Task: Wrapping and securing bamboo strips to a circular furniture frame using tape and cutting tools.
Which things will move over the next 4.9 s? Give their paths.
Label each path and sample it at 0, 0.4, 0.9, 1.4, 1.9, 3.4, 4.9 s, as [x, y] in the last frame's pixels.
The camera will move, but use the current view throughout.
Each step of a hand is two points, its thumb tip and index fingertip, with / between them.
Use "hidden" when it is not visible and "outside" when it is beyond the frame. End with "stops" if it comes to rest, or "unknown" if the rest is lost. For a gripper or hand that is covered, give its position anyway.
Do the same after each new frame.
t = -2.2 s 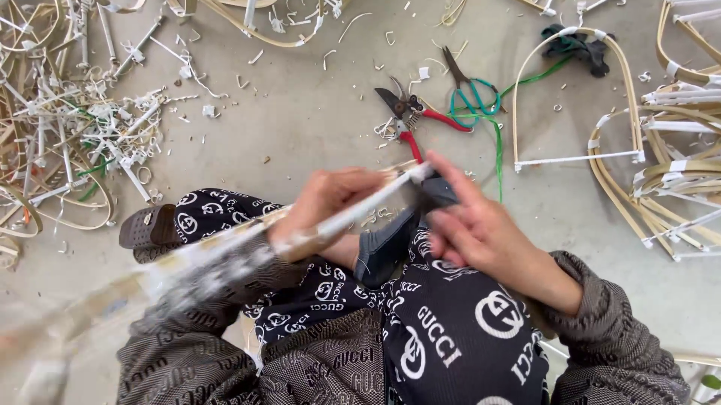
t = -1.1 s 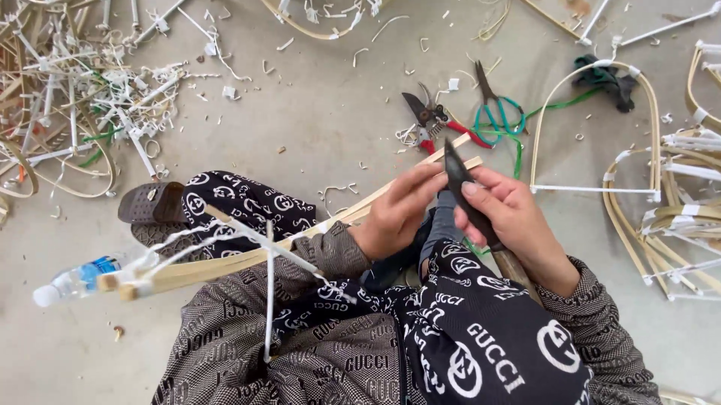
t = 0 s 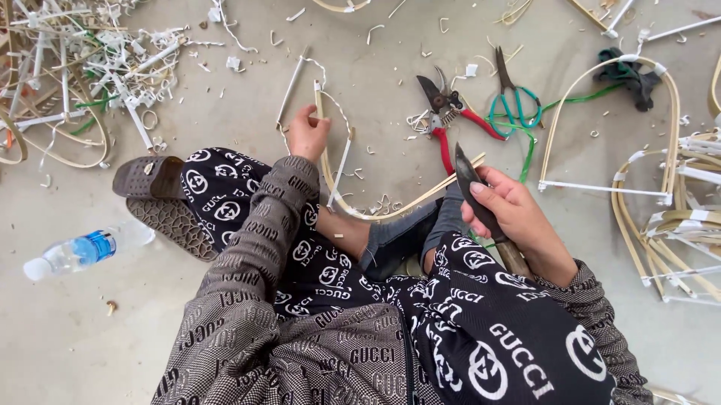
dark knife with wooden handle: [487, 216] [512, 223] [545, 242] [512, 238] [499, 245] [520, 235] [496, 229]
curved bamboo strips with white tape: [355, 214] [359, 184] [396, 121] [425, 175] [420, 180] [275, 162] [328, 176]
white wrapped stick with twisted ends: hidden hidden hidden hidden hidden [415, 90] [384, 93]
left hand: [329, 119]/[316, 107] [320, 86]/[322, 77] [393, 125]/[404, 108] [442, 174]/[437, 166] [423, 188]/[423, 170] [404, 165]/[403, 148] [433, 185]/[448, 150]
right hand: [476, 186]/[459, 178] [504, 193]/[485, 191] [540, 196]/[530, 148] [502, 218]/[514, 140] [496, 232]/[502, 159] [521, 230]/[535, 153] [490, 212]/[488, 144]

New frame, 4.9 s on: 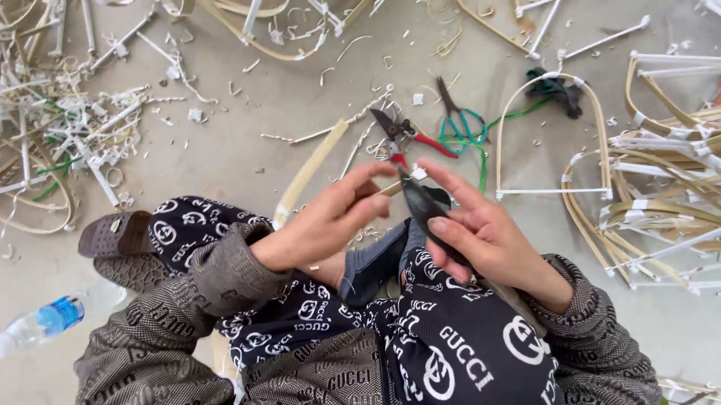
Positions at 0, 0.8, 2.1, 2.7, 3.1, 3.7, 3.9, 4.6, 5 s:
dark knife with wooden handle: [448, 239] [455, 237] [430, 234] [438, 215] [433, 213] [459, 204] [436, 203] hidden hidden
curved bamboo strips with white tape: [284, 214] [220, 258] [193, 272] [169, 250] [153, 270] [182, 290] [192, 244] [377, 209] [379, 206]
left hand: [384, 207]/[393, 172] [392, 170]/[391, 159] [380, 200]/[384, 193] [296, 198]/[296, 183] [330, 169]/[328, 154] [330, 200]/[335, 185] [326, 190]/[337, 168] [209, 279]/[345, 271] [262, 328]/[365, 326]
right hand: [439, 224]/[428, 161] [445, 219]/[448, 154] [422, 224]/[421, 161] [435, 226]/[431, 176] [430, 218]/[415, 164] [453, 193]/[456, 145] [442, 212]/[442, 194] [430, 127]/[403, 120] [402, 147]/[393, 130]

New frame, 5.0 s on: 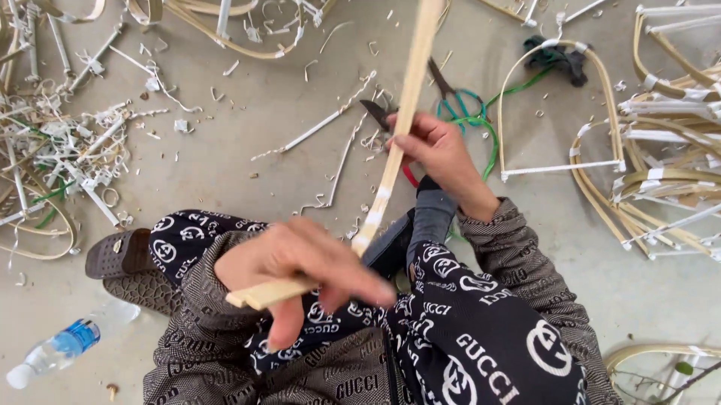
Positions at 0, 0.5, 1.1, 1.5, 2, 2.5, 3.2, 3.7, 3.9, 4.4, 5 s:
curved bamboo strips with white tape: [377, 208] [563, 212] hidden hidden hidden hidden hidden hidden hidden hidden hidden
bamboo arch frame with white crossbar: [560, 109] [560, 109] [560, 109] [560, 109] [542, 96] [486, 163] [486, 114] [440, 115] [432, 126] [426, 125] [398, 134]
white wrapped stick with twisted end: [340, 171] [340, 171] [348, 138] [272, 103] [220, 149] stops
left hand: [262, 358]/[373, 337] [346, 197]/[339, 160] [344, 173]/[351, 155] [276, 150]/[285, 131] [329, 131]/[324, 100] [339, 125]/[361, 100] [389, 175]/[406, 162] [400, 193]/[415, 189] [394, 198]/[406, 204] [362, 148]/[373, 115] [310, 102]/[302, 72]
right hand: [396, 141]/[385, 125] [580, 210]/[583, 196] outside [574, 191]/[569, 184] [576, 95]/[564, 100] [553, 208]/[526, 197] [453, 125]/[442, 94] [470, 97]/[448, 104] [462, 98]/[452, 101] [453, 106]/[451, 98] [453, 153]/[451, 142]

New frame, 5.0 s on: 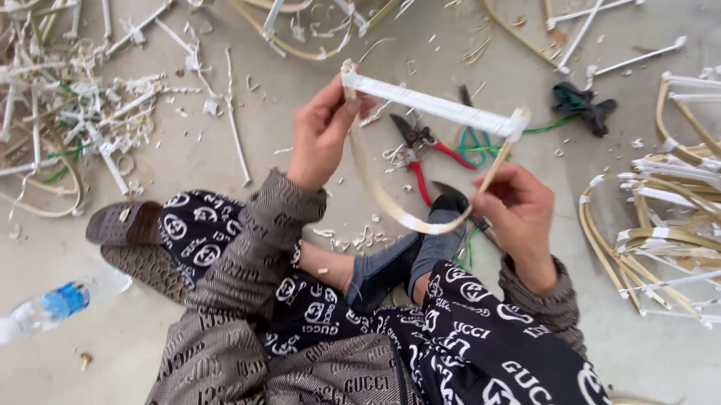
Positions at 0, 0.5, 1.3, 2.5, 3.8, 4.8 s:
bamboo arch frame with white crossbar: [430, 152] [469, 156] [502, 161] hidden hidden hidden
red-handled pruning shears: [418, 141] [418, 141] [418, 141] [426, 139] [586, 239] [586, 239]
teal-handled scissors: [471, 129] [471, 129] [471, 129] [471, 129] [479, 127] [381, 122]
white wrapped stick with twisted ends: [341, 132] [341, 132] [341, 132] [341, 132] [341, 132] [286, 79]
green plastic ribbon: [535, 129] [535, 129] [535, 129] [535, 129] [535, 129] [491, 157]
left hand: [354, 100]/[354, 69] [389, 147]/[401, 115] [402, 166]/[411, 131] [376, 205]/[378, 186] [435, 198]/[457, 170] [224, 147]/[258, 124]
right hand: [481, 183]/[481, 171] [500, 223]/[500, 214] [513, 253]/[514, 227] [433, 176]/[446, 161] [480, 147]/[504, 130] [397, 151]/[396, 134]

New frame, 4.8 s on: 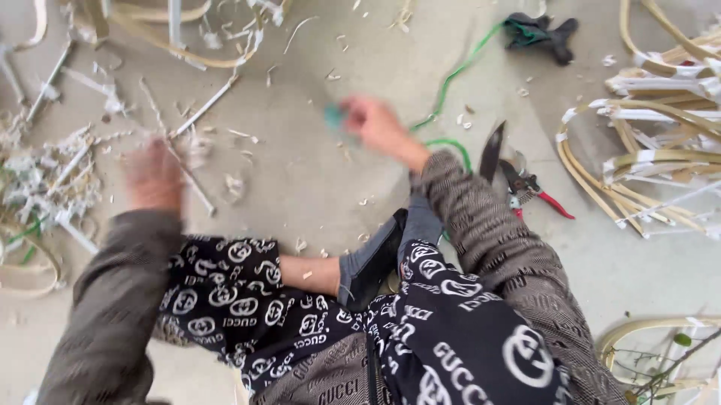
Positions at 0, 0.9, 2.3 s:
teal-handled scissors: [329, 110] [318, 205] hidden
white wrapped stick with twisted end: [180, 163] [123, 130] [123, 130]
white wrapped stick with twisted ends: [205, 107] [196, 118] [196, 118]
bamboo arch frame with white crossbar: hidden [629, 91] [305, 130]
green plastic ribbon: [434, 118] [411, 136] [411, 136]
left hand: [171, 194]/[196, 161] [139, 251]/[128, 242] [340, 188]/[339, 147]
right hand: [341, 141]/[335, 124] [564, 59]/[585, 29] [372, 169]/[376, 153]

